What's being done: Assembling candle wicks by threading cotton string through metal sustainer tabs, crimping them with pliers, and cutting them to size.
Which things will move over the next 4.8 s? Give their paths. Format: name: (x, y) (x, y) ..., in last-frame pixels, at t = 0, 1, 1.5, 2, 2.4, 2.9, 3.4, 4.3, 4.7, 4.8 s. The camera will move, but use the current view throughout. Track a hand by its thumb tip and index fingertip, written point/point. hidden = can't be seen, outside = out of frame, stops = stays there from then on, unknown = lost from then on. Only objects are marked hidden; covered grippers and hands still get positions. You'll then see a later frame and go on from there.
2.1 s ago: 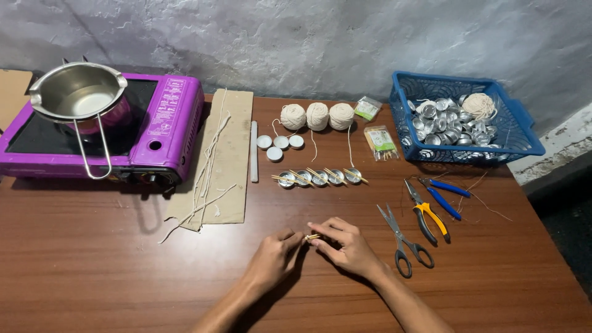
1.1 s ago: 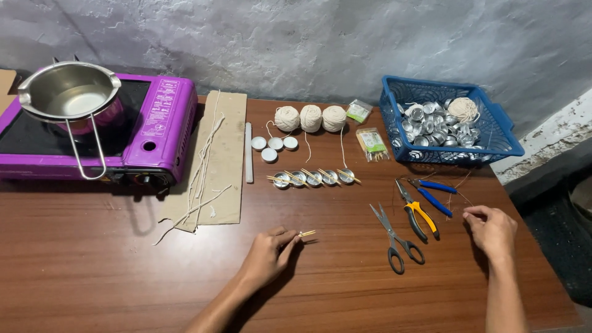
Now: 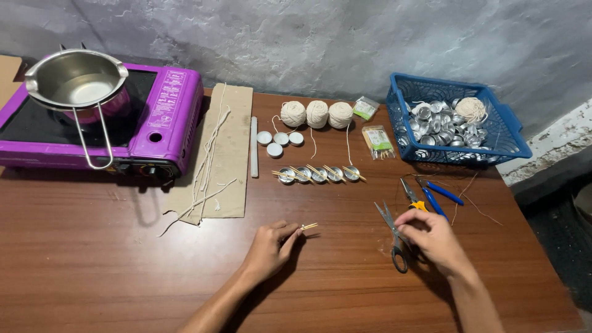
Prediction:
short thin copper wire: (386, 242) (343, 230) (320, 224) (317, 230) hidden hidden hidden hidden hidden hidden
left hand: (300, 231)/(304, 236) (301, 231)/(308, 230) (301, 230)/(306, 231) (306, 235)/(303, 234) (306, 236)/(303, 236) (308, 239)/(306, 233) (309, 241)/(306, 240) (306, 238)/(309, 229) stops
right hand: (401, 228)/(396, 225) (323, 217)/(324, 212) (329, 227)/(326, 224) (325, 233)/(326, 236) (316, 235)/(312, 230) (314, 236)/(309, 231) (314, 236)/(309, 235) stops

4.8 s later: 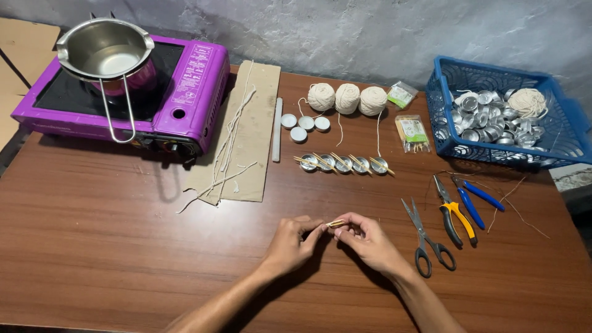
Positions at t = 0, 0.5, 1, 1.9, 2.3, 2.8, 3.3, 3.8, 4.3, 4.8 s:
pair of toothpicks with cotton wick: (335, 223) (335, 226) (331, 230) (335, 248) (332, 248) (325, 232) stops
left hand: (325, 228)/(331, 222) (326, 228)/(334, 228) (322, 231)/(331, 238) (328, 248)/(333, 258) (323, 246)/(326, 259) (318, 232)/(326, 235) (319, 229)/(328, 236) (321, 235)/(328, 240) stops
right hand: (335, 233)/(328, 229) (333, 231)/(328, 231) (335, 233)/(328, 227) (341, 244)/(336, 241) (337, 244)/(339, 243) (333, 238)/(333, 236) (335, 239)/(330, 236) (333, 239)/(331, 229) (335, 238)/(330, 224) (332, 238)/(329, 230)

